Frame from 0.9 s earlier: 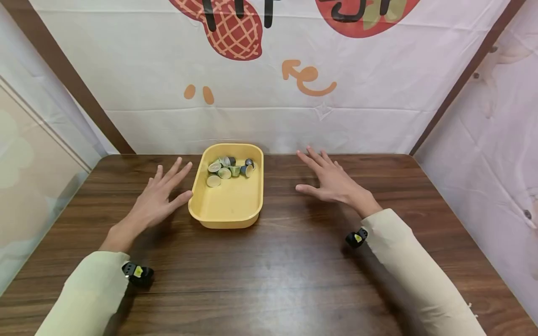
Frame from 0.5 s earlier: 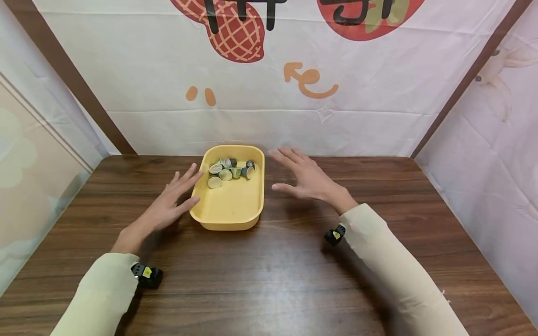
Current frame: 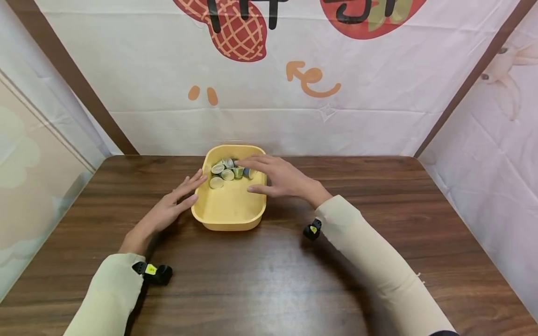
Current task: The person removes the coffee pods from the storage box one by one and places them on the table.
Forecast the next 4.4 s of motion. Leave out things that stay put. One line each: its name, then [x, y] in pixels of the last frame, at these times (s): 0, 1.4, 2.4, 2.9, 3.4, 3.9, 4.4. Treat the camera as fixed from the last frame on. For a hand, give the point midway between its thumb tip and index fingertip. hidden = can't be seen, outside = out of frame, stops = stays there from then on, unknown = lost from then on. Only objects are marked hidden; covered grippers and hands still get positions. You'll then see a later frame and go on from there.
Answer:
dark coffee pod with foil lid: [217, 183] [217, 183] [219, 187] [222, 189] [222, 190] [225, 188] [227, 180]
right hand: [231, 177] [210, 190] [207, 189] [210, 194] [211, 195] [214, 192] [215, 184]

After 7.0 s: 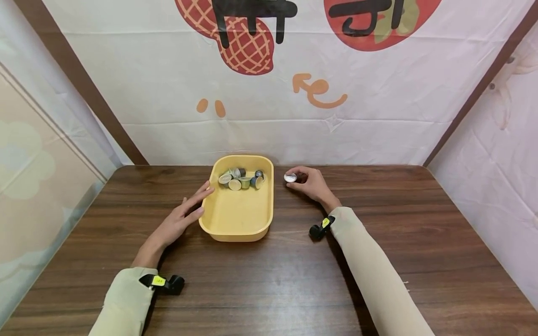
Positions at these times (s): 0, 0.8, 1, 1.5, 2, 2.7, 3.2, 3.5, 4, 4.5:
dark coffee pod with foil lid: [256, 183] [256, 183] [256, 183] [256, 183] [256, 183] [256, 183] [254, 182] [253, 185] [248, 188] [247, 190]
right hand: [276, 179] [276, 179] [277, 177] [276, 166] [262, 163] [241, 177] [237, 182] [237, 184] [235, 189] [234, 192]

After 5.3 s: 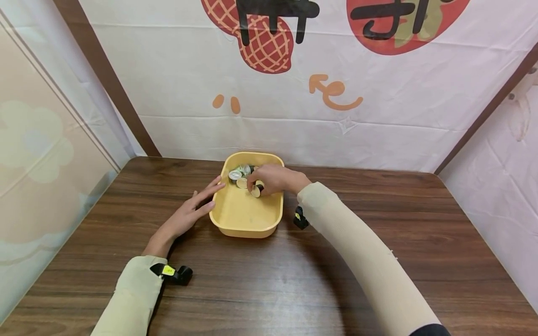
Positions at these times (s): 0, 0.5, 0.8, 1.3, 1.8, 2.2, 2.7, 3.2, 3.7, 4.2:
dark coffee pod with foil lid: [256, 190] [257, 191] [256, 191] [254, 185] [267, 174] [283, 163] [303, 163] [315, 170] [316, 176] [316, 179]
right hand: [245, 192] [245, 194] [245, 194] [242, 188] [252, 178] [267, 167] [287, 165] [300, 172] [301, 177] [301, 180]

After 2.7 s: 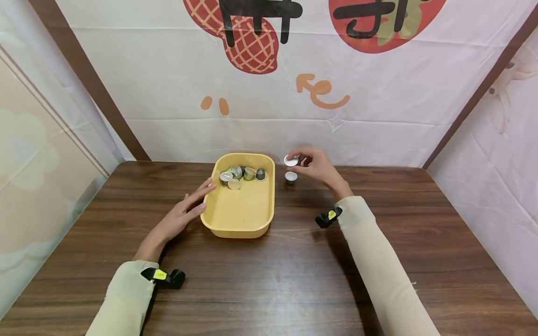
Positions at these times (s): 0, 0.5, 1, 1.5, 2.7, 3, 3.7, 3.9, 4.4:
dark coffee pod with foil lid: [292, 161] [304, 169] [306, 174] [306, 178] stops
right hand: [277, 165] [290, 172] [292, 176] [292, 179] [290, 180] [290, 178] [292, 173] [286, 168] [260, 166]

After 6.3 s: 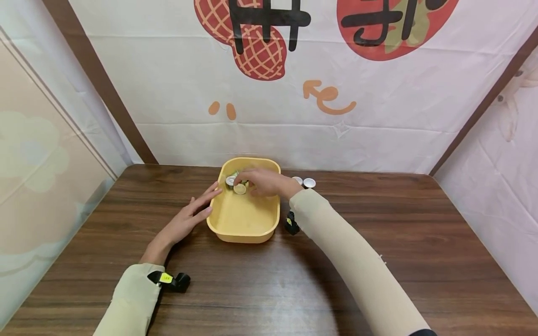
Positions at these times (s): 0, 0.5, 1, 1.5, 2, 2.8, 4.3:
green coffee pod with foil lid: [240, 188] [241, 189] [243, 194] [241, 197] [240, 197] [242, 193] [289, 170]
right hand: [233, 190] [232, 189] [232, 195] [231, 200] [230, 200] [231, 196] [276, 173]

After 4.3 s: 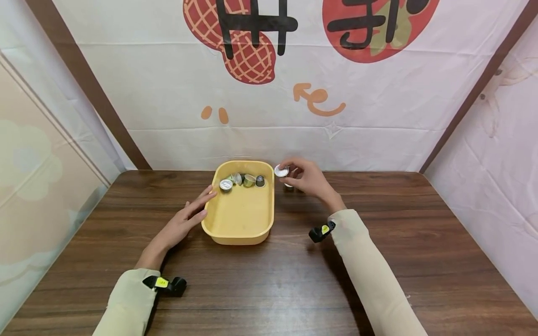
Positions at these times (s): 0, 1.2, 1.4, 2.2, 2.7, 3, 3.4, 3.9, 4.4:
green coffee pod with foil lid: [282, 172] [318, 173] [318, 176] [318, 184] stops
right hand: [269, 175] [304, 175] [305, 178] [304, 186] [304, 187] [303, 187] [303, 187] [303, 186] [308, 184]

